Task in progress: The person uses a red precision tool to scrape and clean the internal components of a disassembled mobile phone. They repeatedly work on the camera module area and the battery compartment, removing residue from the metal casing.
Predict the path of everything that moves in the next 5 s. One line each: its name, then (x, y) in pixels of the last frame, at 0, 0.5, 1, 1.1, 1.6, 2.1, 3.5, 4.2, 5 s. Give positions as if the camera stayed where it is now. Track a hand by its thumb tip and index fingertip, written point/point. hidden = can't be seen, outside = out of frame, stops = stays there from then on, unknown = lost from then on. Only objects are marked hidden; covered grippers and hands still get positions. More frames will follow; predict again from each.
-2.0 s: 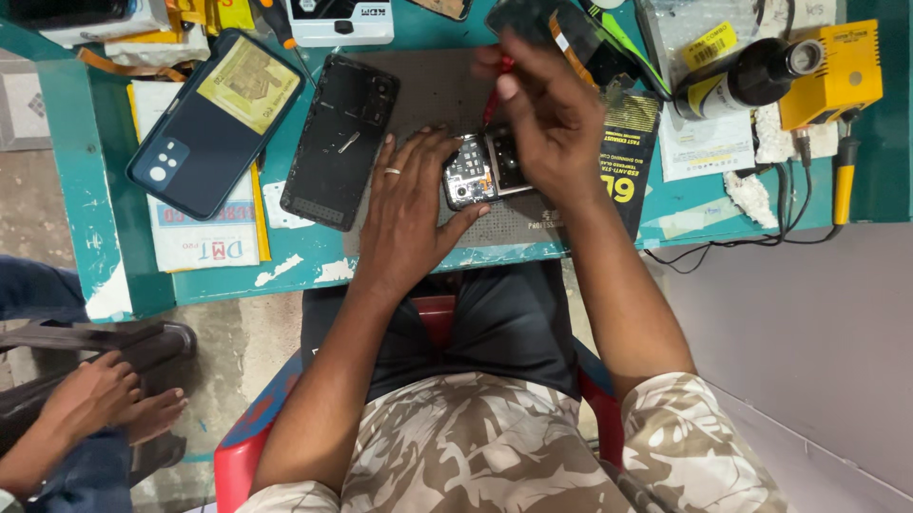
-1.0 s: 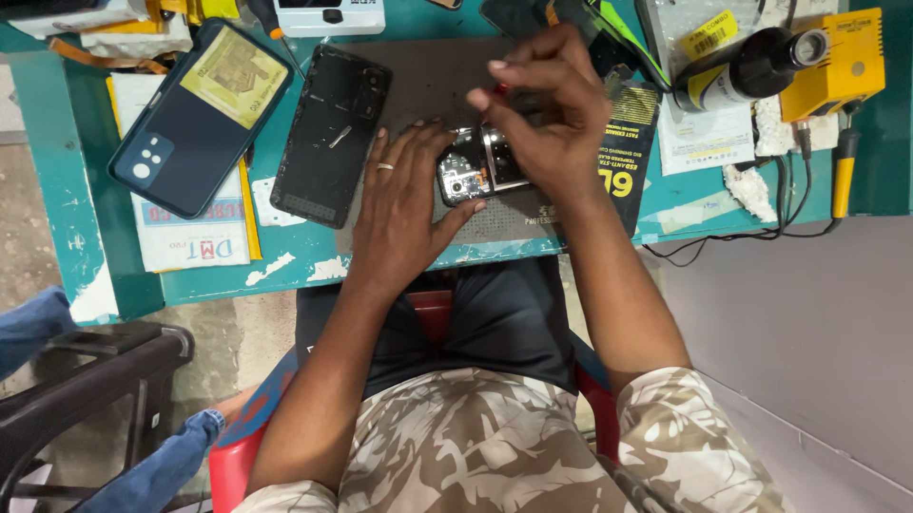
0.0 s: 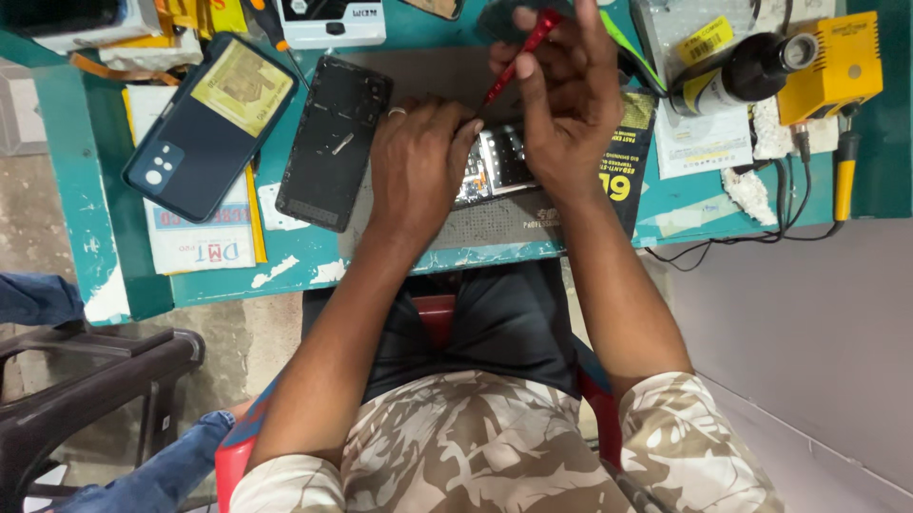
red precision screwdriver: (519, 60) (495, 81) (484, 89) (485, 89) (639, 164) (498, 114) (433, 98) (443, 94) (448, 102)
opened phone with exposed internals: (511, 158) (511, 158) (511, 158) (511, 158) (514, 158) (498, 162) (488, 171) stops
left hand: (478, 128)/(463, 118) (343, 136)/(328, 124) (468, 197)/(409, 129) (477, 198)/(409, 120) (481, 210)/(436, 137) (481, 212)/(400, 104) stops
right hand: (526, 62)/outside (490, 80)/(523, 32) (472, 86)/(496, 42) (477, 87)/(502, 43) (661, 158)/(732, 151) (494, 114)/(525, 87) (426, 101)/(439, 85) (436, 104)/(446, 81) (435, 102)/(444, 81)

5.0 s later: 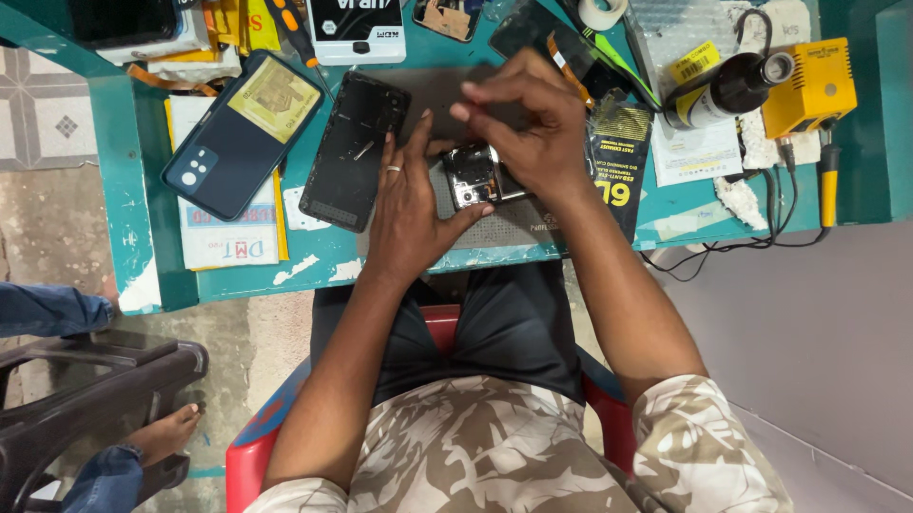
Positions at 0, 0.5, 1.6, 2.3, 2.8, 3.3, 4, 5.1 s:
red precision screwdriver: (472, 108) (475, 103) (476, 110) (483, 100) (475, 103) (485, 101) (479, 113) (446, 108)
right hand: (460, 108)/(469, 90) (466, 110)/(473, 86) (465, 104)/(461, 68) (466, 103)/(472, 70) (474, 106)/(477, 54) (475, 113)/(488, 61) (475, 117)/(499, 77) (449, 114)/(449, 93)

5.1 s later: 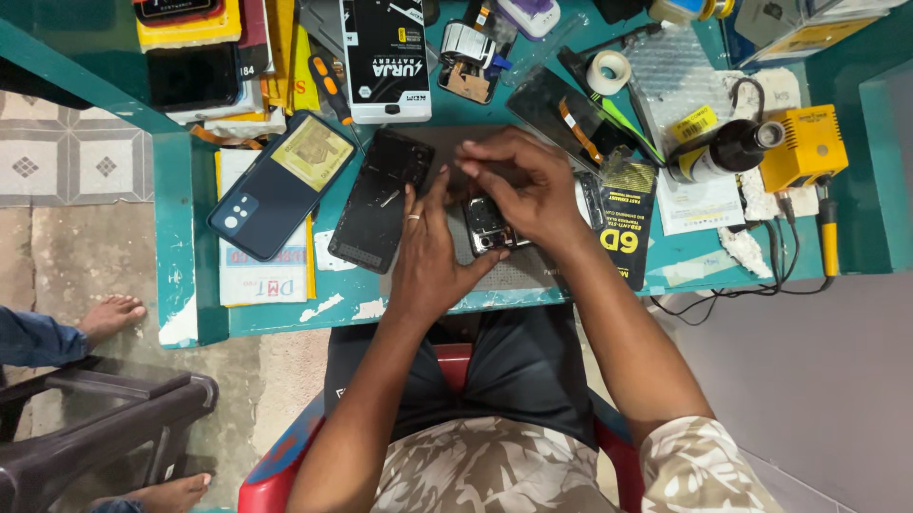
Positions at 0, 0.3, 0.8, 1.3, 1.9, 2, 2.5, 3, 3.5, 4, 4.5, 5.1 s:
red precision screwdriver: (468, 165) (478, 170) (474, 164) (472, 162) (474, 169) (475, 169) (480, 168) (484, 173) (482, 166) (483, 174) (481, 172) (592, 180)
left hand: (507, 255)/(439, 166) (509, 257)/(440, 168) (510, 254)/(441, 169) (508, 255)/(438, 168) (506, 257)/(437, 167) (507, 257)/(437, 167) (506, 257)/(436, 167) (505, 257)/(435, 169) (507, 256)/(438, 169) (507, 257)/(437, 168) (505, 257)/(436, 169) (484, 219)/(466, 185)
right hand: (470, 171)/(471, 153) (474, 161)/(477, 143) (457, 181)/(470, 160) (473, 167)/(472, 142) (473, 169)/(470, 147) (472, 169)/(473, 153) (476, 165)/(477, 132) (467, 175)/(472, 146) (478, 164)/(479, 130) (470, 169)/(481, 139) (473, 172)/(483, 132) (611, 176)/(674, 155)

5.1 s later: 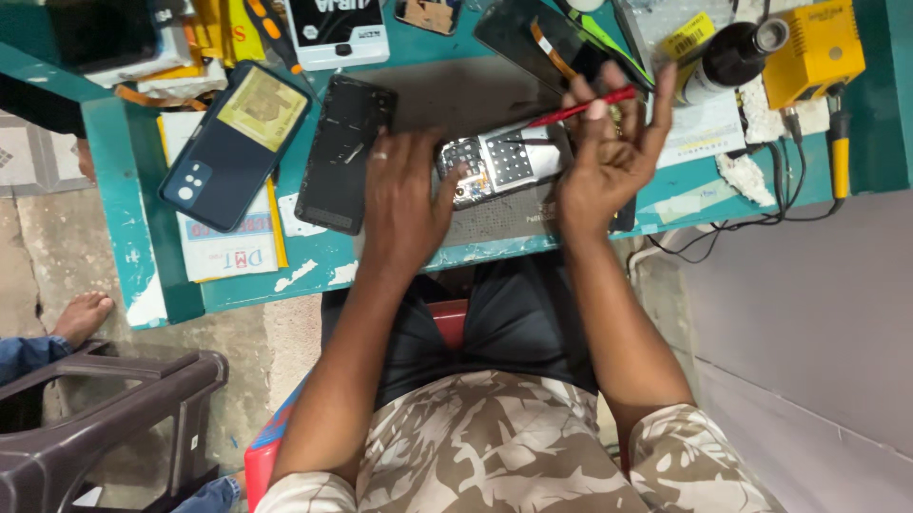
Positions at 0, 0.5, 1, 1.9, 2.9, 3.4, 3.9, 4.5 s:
red precision screwdriver: (578, 110) (568, 119) (567, 121) (550, 122) (470, 116) (455, 112) (441, 108) hidden
left hand: (461, 165)/(438, 128) (453, 133)/(454, 134) (447, 131)/(441, 122) (450, 181)/(425, 130) (485, 205)/(411, 125) (484, 201)/(416, 134) (483, 212)/(406, 132) (487, 210)/(407, 136)
right hand: (599, 103)/(672, 71) (582, 116)/(636, 82) (582, 118)/(637, 84) (558, 115)/(602, 84) (462, 115)/(484, 88) (423, 143)/(430, 119) (431, 124)/(444, 105) (417, 145)/(421, 124)

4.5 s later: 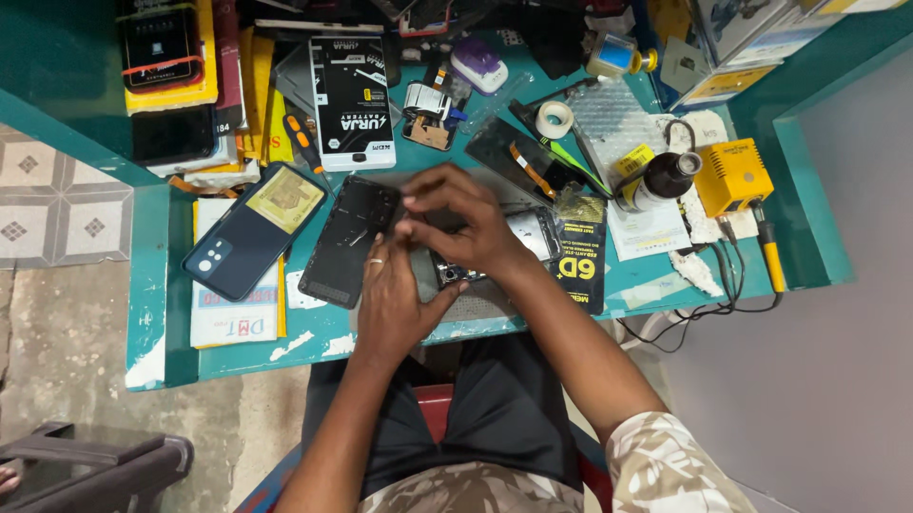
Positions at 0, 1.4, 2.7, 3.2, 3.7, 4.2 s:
red precision screwdriver: hidden (425, 222) (418, 238) (406, 238) (420, 231) hidden
left hand: (465, 284)/(401, 220) (442, 296)/(383, 233) (431, 305)/(367, 243) stops
right hand: (409, 226)/(414, 209) (416, 225)/(419, 206) (413, 239)/(413, 211) (405, 242)/(406, 217) (408, 232)/(411, 210) (398, 245)/(404, 221)

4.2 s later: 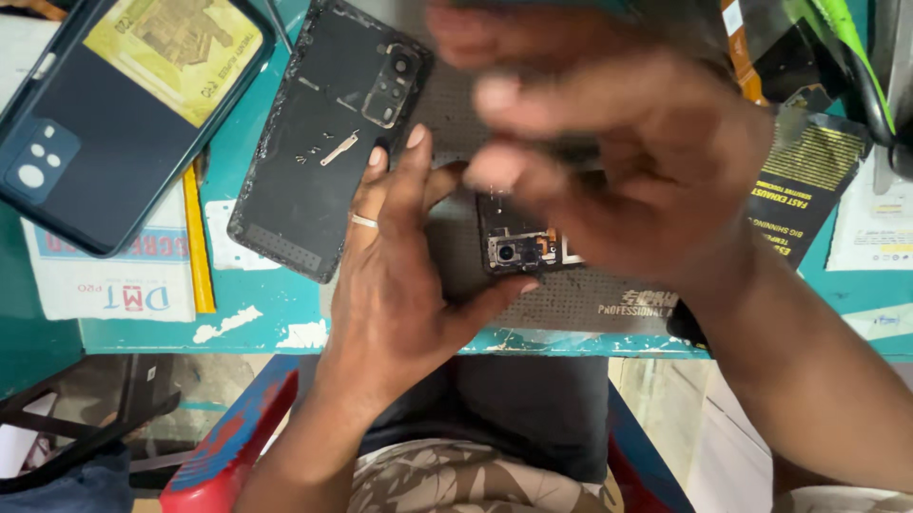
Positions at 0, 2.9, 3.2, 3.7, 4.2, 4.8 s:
red precision screwdriver: hidden hidden outside (834, 127) (814, 111) (742, 112)
black phone back cover: (330, 140) (352, 117) (330, 103) (319, 136) stops
left hand: (527, 287)/(405, 135) (388, 233)/(292, 137) (339, 209)/(277, 126) (590, 390)/(645, 321) (542, 272)/(468, 149) (536, 264)/(464, 154)
right hand: (496, 174)/(532, 110) outside outside (825, 100)/outside (774, 98)/outside (712, 119)/(862, 98)

